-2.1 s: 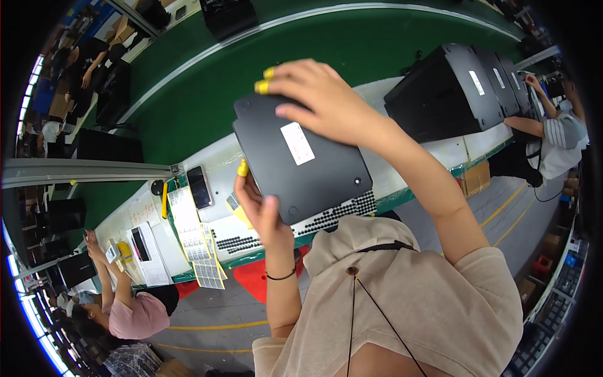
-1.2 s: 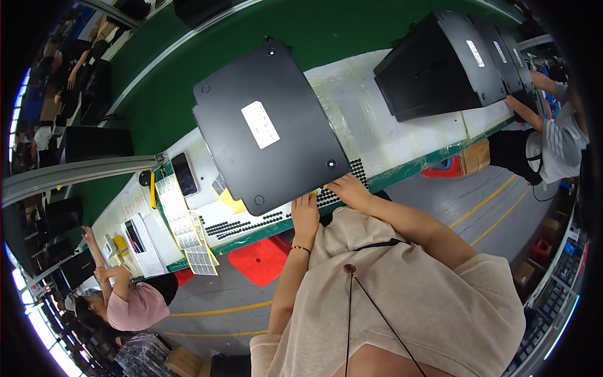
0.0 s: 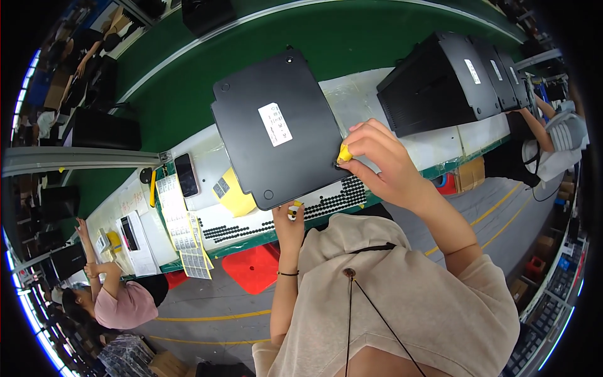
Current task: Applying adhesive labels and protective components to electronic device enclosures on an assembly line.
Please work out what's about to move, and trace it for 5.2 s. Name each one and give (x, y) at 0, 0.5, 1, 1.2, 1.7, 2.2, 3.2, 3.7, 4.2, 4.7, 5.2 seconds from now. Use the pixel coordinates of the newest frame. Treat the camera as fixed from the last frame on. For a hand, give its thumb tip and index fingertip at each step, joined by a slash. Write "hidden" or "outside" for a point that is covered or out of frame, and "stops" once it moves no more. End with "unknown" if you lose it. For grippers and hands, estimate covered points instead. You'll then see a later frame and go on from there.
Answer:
black device enclosure with white label: (280, 129) (280, 129) (280, 129) (280, 129) (280, 129) (280, 129) (290, 130) (296, 129) (314, 122) (291, 135) (288, 124)
red plastic stool: (253, 269) (253, 269) (253, 269) (253, 269) (253, 269) (253, 269) (253, 269) (253, 269) (250, 267) (253, 264) (290, 259)
left hand: (300, 208)/(294, 204) (250, 208)/(243, 208) (263, 203)/(256, 194) (263, 207)/(263, 199) (240, 215)/(232, 208) (221, 172)/(196, 167) (226, 112)/(215, 90) (226, 272)/(224, 271) (277, 261)/(264, 267) (266, 263)/(263, 265) (306, 256)/(301, 257)
right hand: (344, 166)/(348, 158) (353, 172)/(357, 171) (340, 160)/(357, 120) (340, 159)/(356, 119) (308, 69)/(312, 61) (303, 71)/(304, 64) (294, 61)/(284, 49) (307, 44)/(296, 31) (347, 35)/(330, 16) (309, 44)/(290, 26) (313, 43)/(300, 21)

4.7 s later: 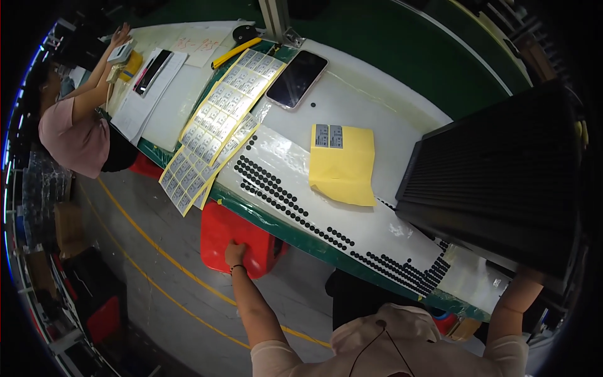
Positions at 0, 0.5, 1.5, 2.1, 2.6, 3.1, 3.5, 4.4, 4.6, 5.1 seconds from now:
black device enclosure with white label: (492, 184) (510, 174) (519, 207) stops
red plastic stool: (238, 239) (285, 278) hidden hidden hidden hidden hidden hidden hidden hidden
small black round adhesive pad: hidden hidden hidden hidden hidden (368, 177) (406, 262) (418, 271) (420, 269) (439, 269)
left hand: (244, 246)/(237, 243) (289, 279)/(283, 274) (279, 44)/(279, 44) (276, 42)/(275, 37) (263, 40)/(263, 32) (362, 170)/(365, 151) (403, 265)/(416, 243) (405, 262)/(418, 265) (407, 262)/(421, 264) (413, 260)/(428, 264)

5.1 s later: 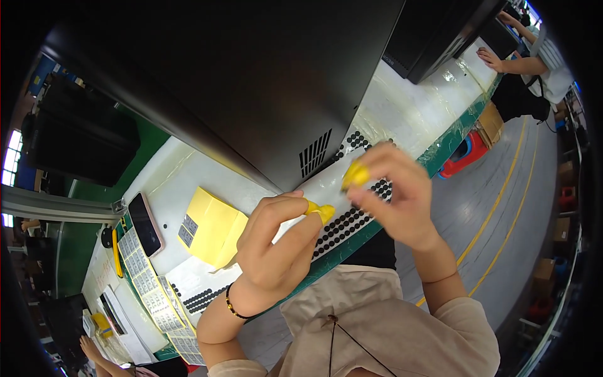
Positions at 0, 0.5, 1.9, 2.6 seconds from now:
small black round adhesive pad: (346, 188) (357, 107) hidden hidden
left hand: (315, 222)/(318, 213) (308, 221)/(307, 211) (264, 207)/(229, 189) (337, 242)/(312, 227)
right hand: (344, 198)/(350, 185) (364, 116)/(379, 111) (344, 108)/(349, 89) (342, 225)/(359, 226)

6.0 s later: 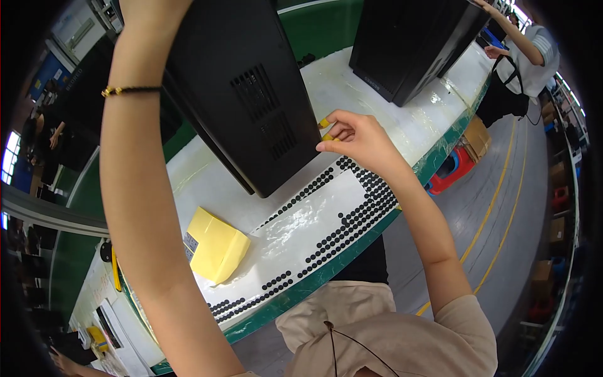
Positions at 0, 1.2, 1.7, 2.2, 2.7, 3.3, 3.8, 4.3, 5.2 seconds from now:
black device enclosure with white label: (243, 90) (370, 23) (387, 21) stops
left hand: outside (311, 27)/(305, 25) (436, 71)/(403, 39) (449, 110)/(436, 82) (453, 115)/(438, 80) (427, 122)/(421, 98) (406, 167)/(407, 147) stops
right hand: (322, 150)/(326, 131) outside (459, 90)/(482, 86) (447, 115)/(470, 113) (446, 117)/(466, 117) (453, 103)/(465, 101) (447, 63)/(448, 63) (446, 61)/(446, 62) (444, 61)/(441, 58)

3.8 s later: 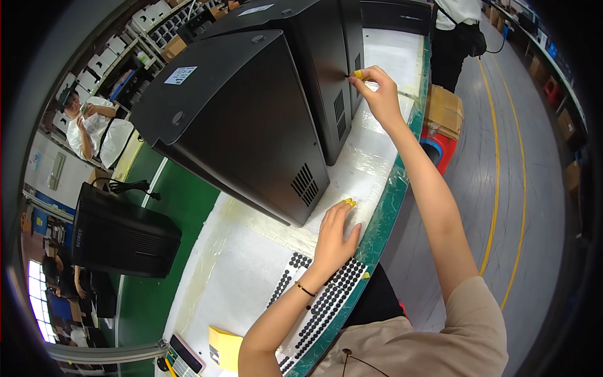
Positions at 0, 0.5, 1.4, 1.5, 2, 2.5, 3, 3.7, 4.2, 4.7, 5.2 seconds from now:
left hand: (359, 226)/(351, 206) (359, 227)/(352, 208) (362, 226)/(354, 208) (363, 226)/(357, 207) (330, 295)/(338, 282) (175, 361)/(173, 361) (174, 355)/(173, 354) (181, 330)/(185, 323) (253, 302)/(257, 300) (286, 274)/(293, 278) (295, 238)/(297, 227)
right hand: (352, 81)/(355, 79) (350, 80)/(352, 79) (350, 79)/(346, 76) (352, 78)/(348, 75) (369, 76)/(364, 72) (383, 124)/(377, 117) (373, 148)/(366, 140) (289, 284)/(284, 283) (267, 304)/(263, 302) (298, 281)/(303, 271) (350, 169)/(357, 164)

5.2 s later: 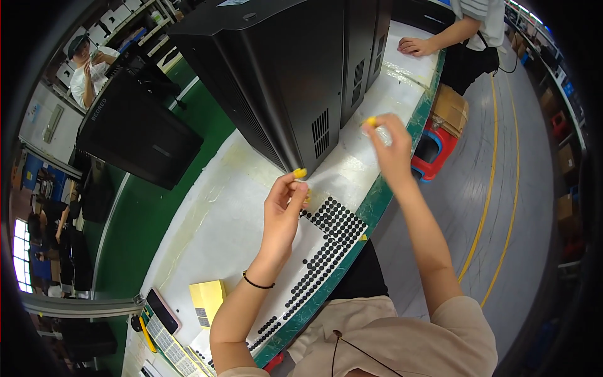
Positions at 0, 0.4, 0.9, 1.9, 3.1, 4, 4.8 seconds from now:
left hand: (303, 185)/(305, 177) (293, 199)/(288, 189) (294, 200)/(289, 190) (297, 200)/(293, 190) (299, 200)/(295, 189) (298, 200)/(293, 189) (311, 196)/(309, 185)
right hand: (364, 131)/(371, 127) (370, 98)/(373, 98) (369, 98)/(373, 100) (368, 103)/(370, 101) (373, 109)/(369, 97) (373, 107)/(371, 100) (171, 26)/(204, 12)

